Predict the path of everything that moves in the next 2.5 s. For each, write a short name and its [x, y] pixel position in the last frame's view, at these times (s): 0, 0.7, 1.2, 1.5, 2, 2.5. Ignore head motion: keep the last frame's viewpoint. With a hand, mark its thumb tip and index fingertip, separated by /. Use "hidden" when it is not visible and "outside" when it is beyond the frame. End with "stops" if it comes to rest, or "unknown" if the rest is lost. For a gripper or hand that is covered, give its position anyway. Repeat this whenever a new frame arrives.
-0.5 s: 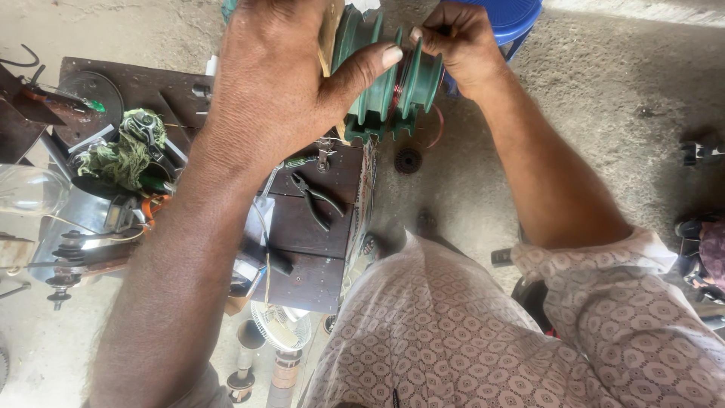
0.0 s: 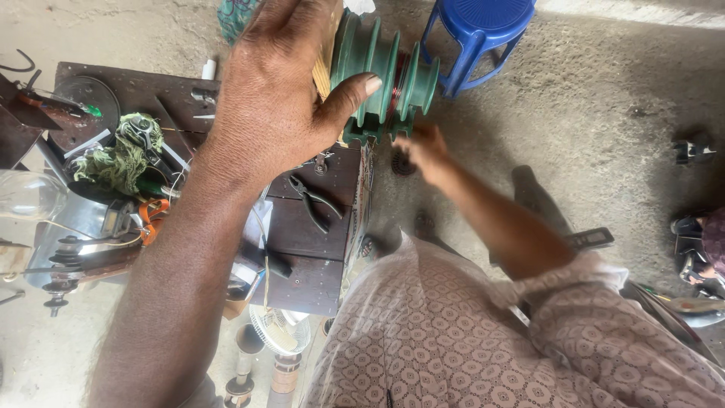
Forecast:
left hand: [361, 90]/outside [356, 83]/outside [354, 93]/outside [356, 92]/outside [358, 94]/outside [357, 104]/[352, 12]
right hand: [398, 134]/[397, 139] [432, 31]/[440, 26] [385, 171]/[392, 184] [421, 111]/[434, 112] [410, 132]/[413, 139] [427, 134]/[431, 141]

